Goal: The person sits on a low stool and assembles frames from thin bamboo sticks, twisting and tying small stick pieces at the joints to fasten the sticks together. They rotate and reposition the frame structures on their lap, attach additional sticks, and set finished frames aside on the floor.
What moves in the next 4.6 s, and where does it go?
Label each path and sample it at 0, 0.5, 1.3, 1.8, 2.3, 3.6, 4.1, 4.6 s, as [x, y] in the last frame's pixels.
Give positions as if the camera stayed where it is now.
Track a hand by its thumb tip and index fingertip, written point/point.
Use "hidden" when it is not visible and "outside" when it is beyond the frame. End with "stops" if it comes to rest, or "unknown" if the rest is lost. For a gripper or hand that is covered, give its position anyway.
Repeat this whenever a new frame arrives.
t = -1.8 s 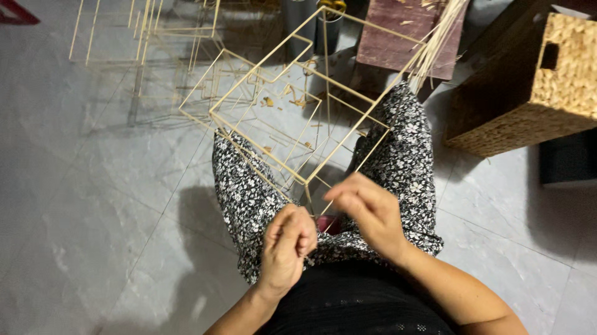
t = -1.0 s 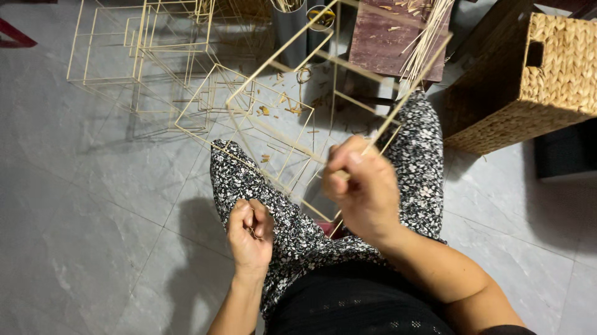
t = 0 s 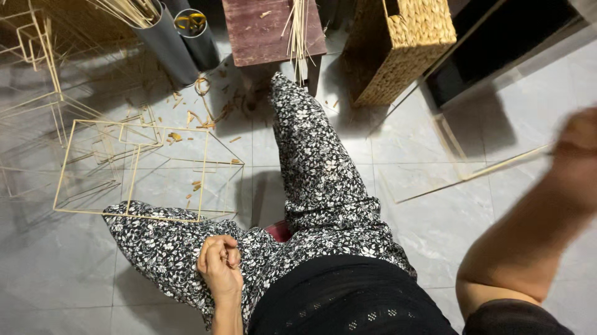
bamboo stick box frame: [389, 111] [428, 110] [387, 124] stops
bamboo stick box frame: [145, 167] [145, 167] [145, 167] [145, 167] [145, 167] [151, 169] [152, 165] [197, 133]
left hand: [218, 242]/[225, 250] [227, 236]/[231, 245] [222, 223]/[233, 227] [220, 219]/[233, 215] [216, 223]/[230, 222] unknown

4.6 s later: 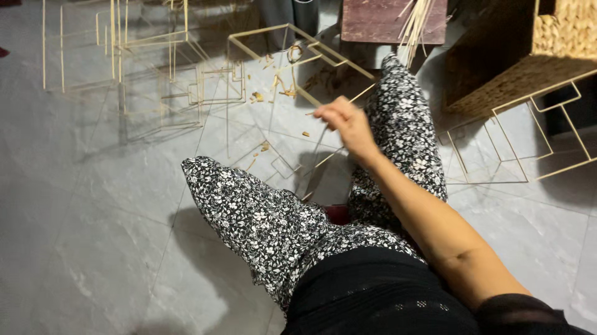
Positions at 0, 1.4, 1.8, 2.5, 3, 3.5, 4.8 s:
bamboo stick box frame: [294, 102] [260, 99] [242, 156] [228, 169] stops
left hand: outside/[5, 334] [183, 219]/[195, 205] [217, 222]/[227, 221] [283, 198]/[291, 199] [281, 196]/[287, 202] [284, 194]/[289, 198] [301, 211]/[299, 196]
right hand: [325, 113]/[317, 116] [461, 38]/[447, 36] [375, 120]/[372, 113] [312, 196]/[299, 201] [314, 193]/[311, 197] [310, 214]/[317, 211] [304, 194]/[306, 201]

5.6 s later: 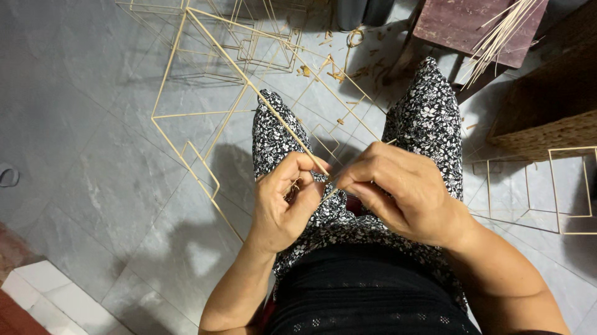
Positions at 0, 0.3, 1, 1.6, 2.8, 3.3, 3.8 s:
bamboo stick box frame: [264, 121] [263, 121] [264, 124] [267, 126] outside outside outside
left hand: [317, 183]/[324, 173] [327, 184]/[328, 177] [312, 167]/[317, 170] [275, 145]/[283, 156] [221, 155]/[230, 161] [290, 145]/[293, 148] [308, 154]/[315, 144]
right hand: [344, 187]/[345, 179] [317, 179]/[314, 172] [330, 157]/[316, 156] [341, 159]/[315, 144] outside unknown

